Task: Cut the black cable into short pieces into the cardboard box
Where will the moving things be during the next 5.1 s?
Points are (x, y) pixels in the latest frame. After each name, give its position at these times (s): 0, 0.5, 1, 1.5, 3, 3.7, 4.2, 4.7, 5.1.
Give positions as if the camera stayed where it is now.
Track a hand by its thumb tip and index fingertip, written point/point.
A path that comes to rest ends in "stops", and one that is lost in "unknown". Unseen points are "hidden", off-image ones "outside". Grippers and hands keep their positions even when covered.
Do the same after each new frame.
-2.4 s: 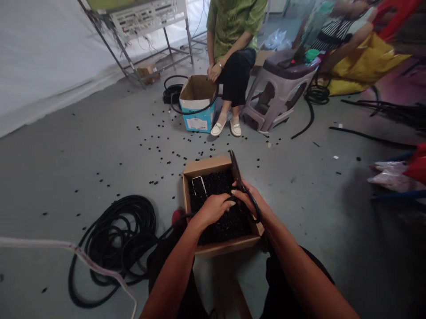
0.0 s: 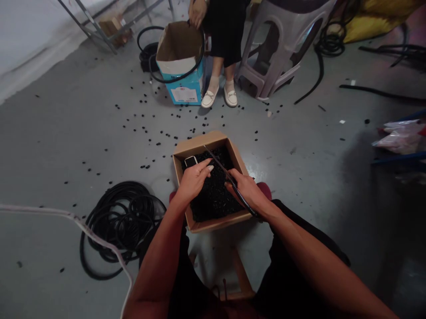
large black scissors: (229, 177) (230, 181) (232, 179) (231, 181) (222, 191) (229, 183) (228, 182) (227, 183) (226, 189)
long black cable: (209, 164) (209, 166) (208, 161) (209, 167) (203, 179) (207, 167) (210, 171) (210, 172) (210, 177)
left hand: (210, 166)/(213, 160) (209, 168)/(213, 163) (209, 165)/(212, 158) (213, 170)/(216, 170) (206, 181)/(203, 189) (210, 168)/(216, 168) (214, 172)/(217, 175) (213, 173)/(216, 177) (212, 178)/(210, 187)
right hand: (228, 184)/(227, 183) (229, 187)/(229, 187) (224, 189)/(226, 177) (221, 194)/(224, 179) (224, 199)/(223, 200) (222, 194)/(225, 181) (221, 195)/(226, 185) (227, 191)/(227, 189) (227, 198)/(226, 197)

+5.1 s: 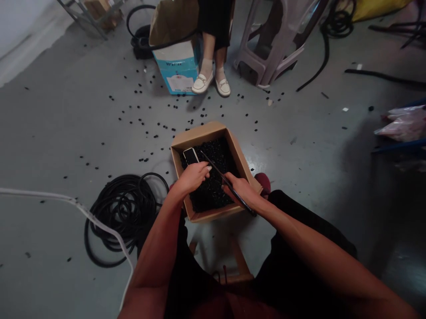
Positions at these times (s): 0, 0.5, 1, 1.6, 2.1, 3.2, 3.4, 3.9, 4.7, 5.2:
large black scissors: (224, 179) (224, 186) (233, 175) (243, 168) (252, 151) (242, 148) (241, 149) (242, 154) (178, 155) (151, 161)
long black cable: (208, 167) (207, 171) (212, 165) (199, 158) (179, 147) (193, 141) (199, 141) (211, 142) (183, 145) (157, 150)
left hand: (209, 168)/(208, 176) (209, 173)/(206, 180) (216, 164)/(218, 169) (203, 145)/(207, 143) (177, 134)/(186, 132) (195, 142)/(201, 144) (200, 143)/(206, 144) (212, 145)/(215, 146) (198, 147)/(195, 151) (172, 153)/(171, 151)
right hand: (225, 187)/(224, 186) (223, 193)/(223, 193) (227, 183)/(227, 181) (233, 170)/(232, 164) (244, 155)/(243, 156) (230, 161)/(235, 145) (230, 162)/(234, 148) (232, 165)/(236, 153) (215, 175)/(211, 158) (222, 169)/(222, 167)

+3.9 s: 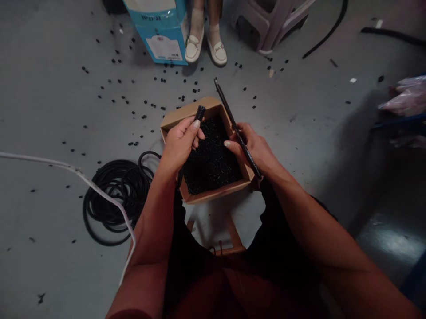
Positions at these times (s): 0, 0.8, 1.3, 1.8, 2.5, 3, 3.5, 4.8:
large black scissors: (236, 130) (159, 134) (126, 141) (123, 146) (126, 145) (125, 145) (131, 144) (135, 148)
long black cable: (199, 116) (164, 121) (133, 128) (136, 135) (141, 133) (138, 132) (144, 132) (143, 135)
left hand: (200, 119)/(204, 121) (182, 122)/(181, 128) (153, 131)/(151, 130) (153, 137)/(152, 134) (158, 135)/(156, 131) (157, 135)/(155, 130) (162, 136)/(160, 130) (162, 139)/(157, 132)
right hand: (225, 144)/(229, 130) (205, 157)/(200, 136) (216, 151)/(217, 148) (201, 153)/(206, 147) (201, 170)/(202, 168) (222, 154)/(230, 150) (207, 165)/(212, 163) (212, 157)/(219, 153)

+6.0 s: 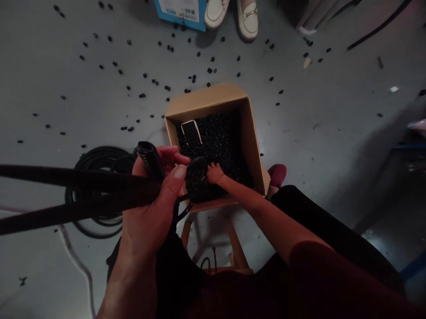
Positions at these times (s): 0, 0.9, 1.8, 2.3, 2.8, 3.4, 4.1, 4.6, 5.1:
large black scissors: (123, 191) (136, 187) (211, 171) (230, 166) (297, 184) (298, 187) (284, 186) (273, 183) (257, 189)
long black cable: (150, 159) (163, 157) (215, 160) (242, 154) (246, 151) (258, 153) (254, 163) (256, 169) (244, 175)
left hand: (183, 166)/(177, 151) (189, 162)/(184, 150) (238, 177)/(226, 164) (281, 159)/(262, 154) (273, 163)/(263, 145) (264, 162)/(266, 149) (264, 172)/(262, 162) (264, 175)/(260, 177) (247, 178)/(243, 188)

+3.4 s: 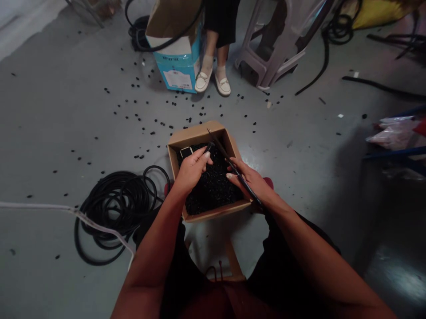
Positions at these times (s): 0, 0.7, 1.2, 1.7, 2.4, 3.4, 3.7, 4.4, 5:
large black scissors: (233, 167) (231, 171) (229, 172) (225, 181) (230, 186) (240, 177) (239, 178) (233, 183) (232, 187)
long black cable: (209, 151) (210, 157) (212, 160) (212, 169) (215, 173) (223, 165) (223, 168) (219, 173) (219, 176)
left hand: (209, 153)/(215, 150) (212, 159)/(217, 158) (214, 162)/(217, 167) (213, 170)/(212, 178) (216, 174)/(213, 183) (226, 167)/(227, 165) (226, 170)/(227, 172) (219, 174)/(219, 181) (219, 180)/(219, 185)
right hand: (226, 175)/(223, 161) (221, 182)/(223, 165) (227, 181)/(223, 169) (228, 191)/(222, 184) (232, 196)/(227, 191) (232, 189)/(235, 176) (230, 190)/(234, 175) (233, 191)/(230, 187) (232, 196)/(230, 193)

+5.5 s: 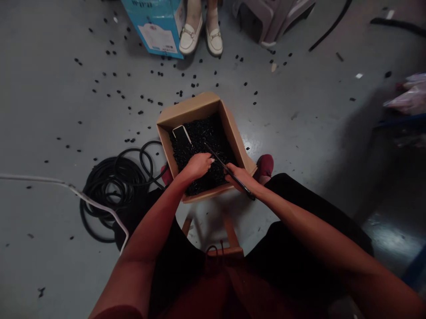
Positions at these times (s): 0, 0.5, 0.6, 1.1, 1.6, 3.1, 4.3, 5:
large black scissors: (227, 169) (231, 163) (235, 158) (237, 149) (234, 154) (227, 167) (233, 159) (233, 158)
long black cable: (211, 158) (213, 151) (213, 145) (212, 140) (212, 140) (212, 154) (211, 144) (215, 144)
left hand: (211, 160)/(211, 167) (213, 156)/(219, 157) (214, 153)/(221, 148) (216, 144)/(219, 141) (216, 143)/(220, 143) (212, 156)/(210, 166) (212, 148)/(217, 145) (216, 148)/(222, 145)
right hand: (227, 178)/(225, 175) (227, 171)/(226, 164) (229, 166)/(228, 158) (228, 163)/(232, 147) (227, 165)/(231, 151) (225, 174)/(224, 172) (224, 166)/(225, 157) (222, 170)/(227, 154)

